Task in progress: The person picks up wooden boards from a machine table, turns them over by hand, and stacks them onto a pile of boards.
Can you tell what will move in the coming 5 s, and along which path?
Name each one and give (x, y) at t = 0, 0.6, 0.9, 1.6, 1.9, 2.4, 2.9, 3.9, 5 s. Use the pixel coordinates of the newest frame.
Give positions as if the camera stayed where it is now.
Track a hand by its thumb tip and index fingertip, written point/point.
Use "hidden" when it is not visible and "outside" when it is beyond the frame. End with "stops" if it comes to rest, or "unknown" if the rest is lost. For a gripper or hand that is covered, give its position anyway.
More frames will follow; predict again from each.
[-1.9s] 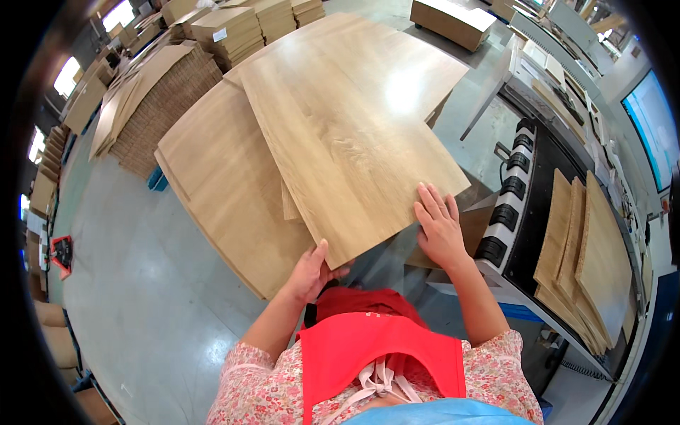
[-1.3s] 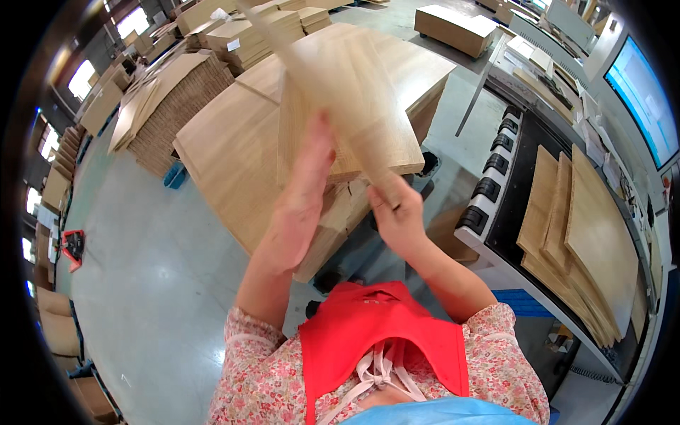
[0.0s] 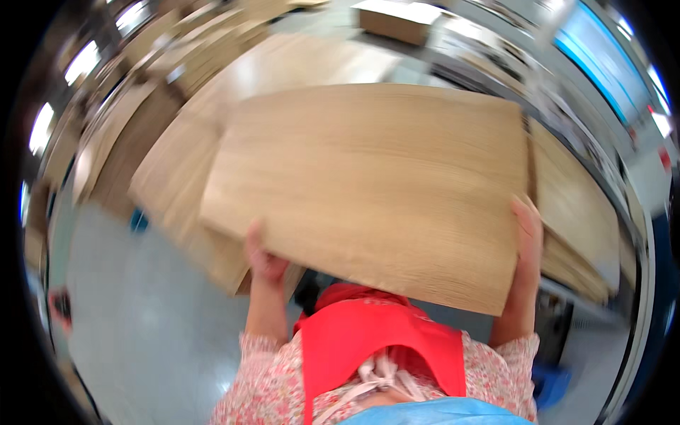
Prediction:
light oak wooden board: (377, 186) (480, 184) (516, 202) (552, 190) (557, 190) (572, 189) stops
light oak wooden board: (300, 135) (300, 135) (300, 135) (300, 135) (300, 135) (275, 134) (286, 160) (277, 146) (573, 231)
left hand: (254, 223)/(275, 207) (438, 195)/(453, 187) (536, 232)/(536, 237) (537, 219)/(544, 194) (452, 193)/(456, 164) (248, 193)/(221, 180) (296, 265)/(288, 240) (266, 236)/(213, 209) (520, 219)/(527, 221)
right hand: (515, 197)/(502, 184) (581, 297)/(582, 278) (544, 297)/(550, 287) (590, 244)/(589, 239) (593, 245)/(595, 240) (526, 215)/(528, 201) (371, 222)/(363, 201) (363, 210)/(362, 192) (577, 306)/(575, 289)

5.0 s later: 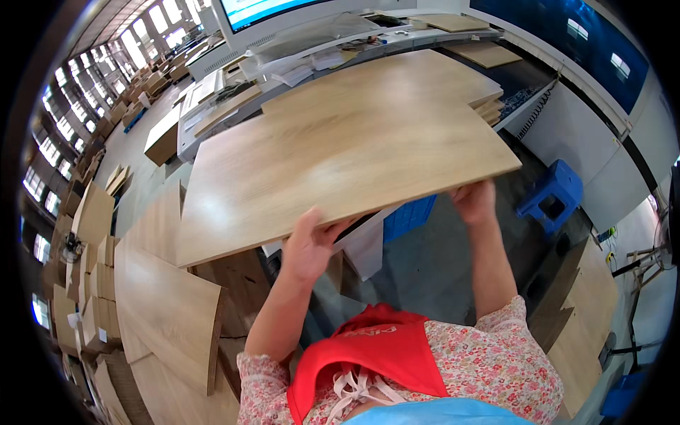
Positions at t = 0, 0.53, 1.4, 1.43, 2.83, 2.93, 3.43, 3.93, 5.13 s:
light oak wooden board: (340, 165) (414, 100) (391, 88) (386, 88) (243, 228) (243, 228) (243, 228) (243, 228) hidden
light oak wooden board: (170, 313) (170, 313) (164, 305) (164, 307) (167, 386) (166, 381) (143, 279) (214, 219) (385, 99)
left hand: (309, 209)/(326, 194) (325, 189)/(314, 165) (209, 344)/(184, 342) (211, 346)/(186, 344) (252, 406)/(237, 397) (223, 419)/(206, 418) (205, 336)/(224, 313) (195, 306)/(197, 277) (335, 177)/(323, 153)
right hand: (479, 162)/(459, 156) (396, 144)/(400, 130) (455, 99)/(457, 93) (448, 99)/(451, 92) (257, 326)/(250, 326) (250, 330)/(238, 329) (232, 263)/(228, 246) (426, 165)/(407, 157) (465, 112)/(462, 105)

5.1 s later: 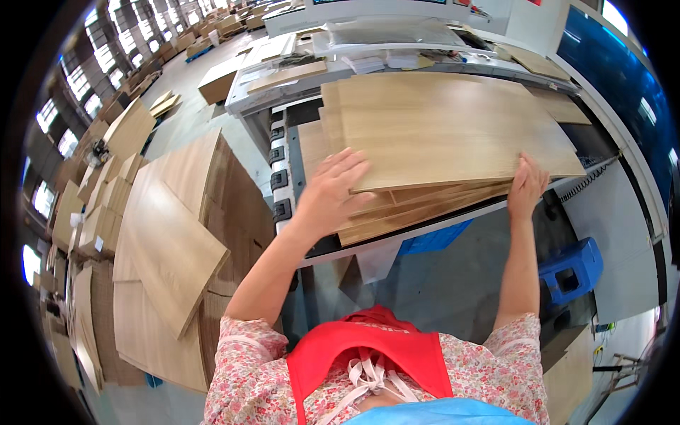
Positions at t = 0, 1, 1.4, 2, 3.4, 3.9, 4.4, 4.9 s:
light oak wooden board: (446, 127) (327, 166) (327, 166) (327, 166) (327, 166) hidden hidden hidden
light oak wooden board: (170, 250) (174, 248) (180, 257) (184, 271) (158, 179) (243, 178) (342, 168) (368, 170)
left hand: (368, 190)/(364, 161) (203, 321)/(175, 313) (209, 327)/(186, 318) (237, 340)/(206, 334) (190, 270)/(212, 262) (191, 256)/(202, 236) (287, 218)/(308, 199) (265, 189)/(281, 178)
right hand: (521, 166)/(520, 157) (358, 180)/(340, 168) (238, 282)/(227, 273) (251, 286)/(225, 277) (213, 244)/(213, 231) (437, 188)/(427, 170) (557, 212)/(540, 205) (556, 208)/(540, 204)

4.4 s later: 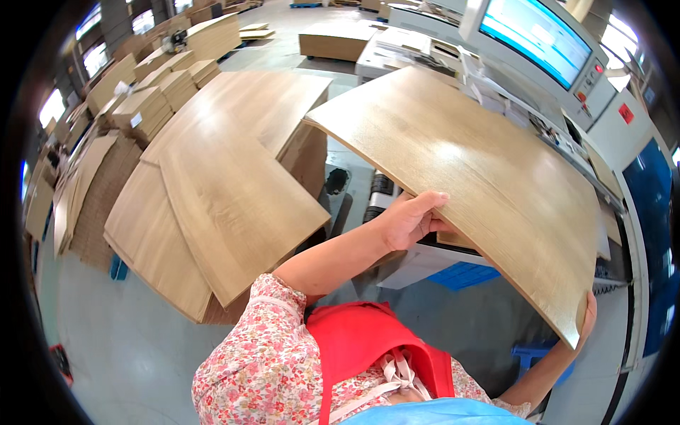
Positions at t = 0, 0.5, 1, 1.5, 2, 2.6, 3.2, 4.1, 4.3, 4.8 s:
light oak wooden board: (489, 181) (497, 192) (326, 214) (137, 307) (106, 304) (80, 283) (64, 258) (62, 222) stops
left hand: (443, 194)/(455, 188) (411, 158)/(423, 157) (188, 239)/(208, 231) (104, 381)/(105, 370) (98, 394)/(96, 383) (83, 371)/(83, 365) (59, 325)/(60, 321) (68, 245)/(70, 239) (67, 238)/(70, 235) (78, 238)/(81, 241)
right hand: (588, 290)/(579, 280) (584, 289)/(574, 282) (552, 240)/(535, 233) (203, 243)/(199, 237) (114, 212)/(115, 219) (72, 215)/(72, 221) (62, 200)/(63, 204) (97, 223)/(101, 225) (93, 242)/(99, 244) (96, 268)/(104, 269)

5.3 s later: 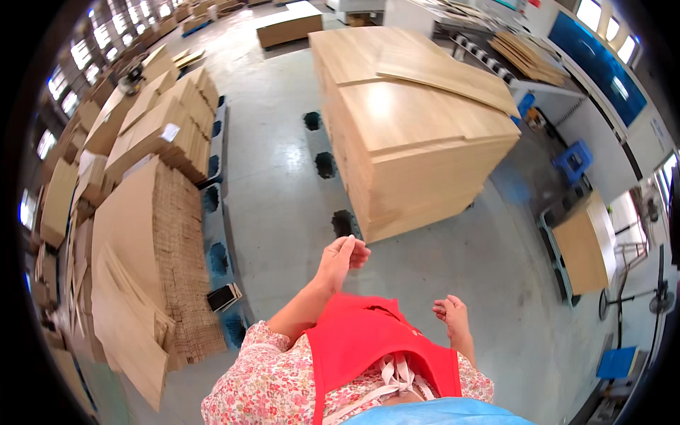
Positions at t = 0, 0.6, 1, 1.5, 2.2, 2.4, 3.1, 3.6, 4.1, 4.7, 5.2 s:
light oak wooden board: (446, 72) (446, 72) (446, 72) (446, 72) (446, 72) (446, 72) (450, 81) (478, 97) (473, 101) (479, 106) (487, 107)
left hand: (350, 237)/(362, 247) (432, 137)/(429, 138) (481, 124)/(478, 121) (516, 127)/(510, 128) (515, 125)/(515, 122) (519, 128)/(517, 129) (527, 133)/(525, 138) (512, 140)/(508, 141) (497, 152)/(495, 160) (519, 146)/(515, 153) (524, 144)/(522, 147)
right hand: (445, 300)/(446, 295) (487, 251)/(484, 251) (509, 243)/(503, 246) (547, 214)/(541, 219) (524, 133)/(518, 137) (515, 118)/(508, 123) (488, 93)/(483, 98) (513, 125)/(509, 133) (510, 106)/(507, 113) (498, 93)/(493, 99) (504, 97)/(501, 101)

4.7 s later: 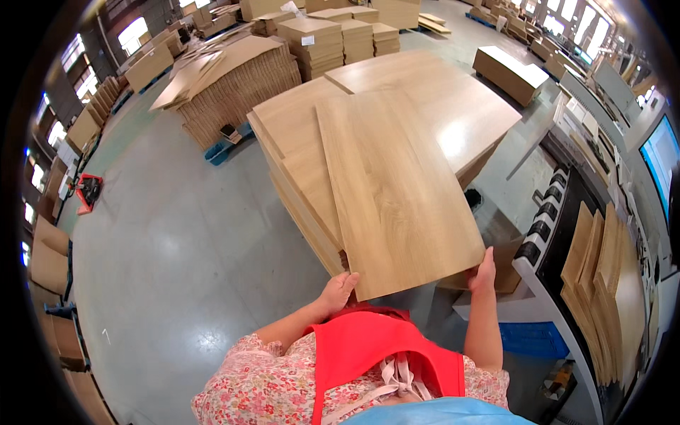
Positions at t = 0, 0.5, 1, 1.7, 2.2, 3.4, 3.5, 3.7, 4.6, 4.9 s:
light oak wooden board: (395, 191) (391, 196) (399, 191) (422, 200) (421, 207) (443, 218) (443, 218) (446, 225) (601, 220) (626, 273)
left hand: (353, 273)/(356, 281) (367, 286)/(370, 291) (393, 288)/(390, 300) (371, 210)/(382, 222) (360, 201)/(366, 218) (354, 178)/(368, 180) (354, 179)/(367, 181) (356, 174)/(369, 175) (524, 276)/(564, 249) (562, 295)/(594, 312)
right hand: (491, 248)/(476, 246) (482, 256)/(470, 253) (411, 289)/(402, 280) (479, 309)/(480, 283) (476, 317)/(478, 294) (480, 309)/(481, 292) (481, 309)/(483, 292) (487, 307)/(485, 292) unknown

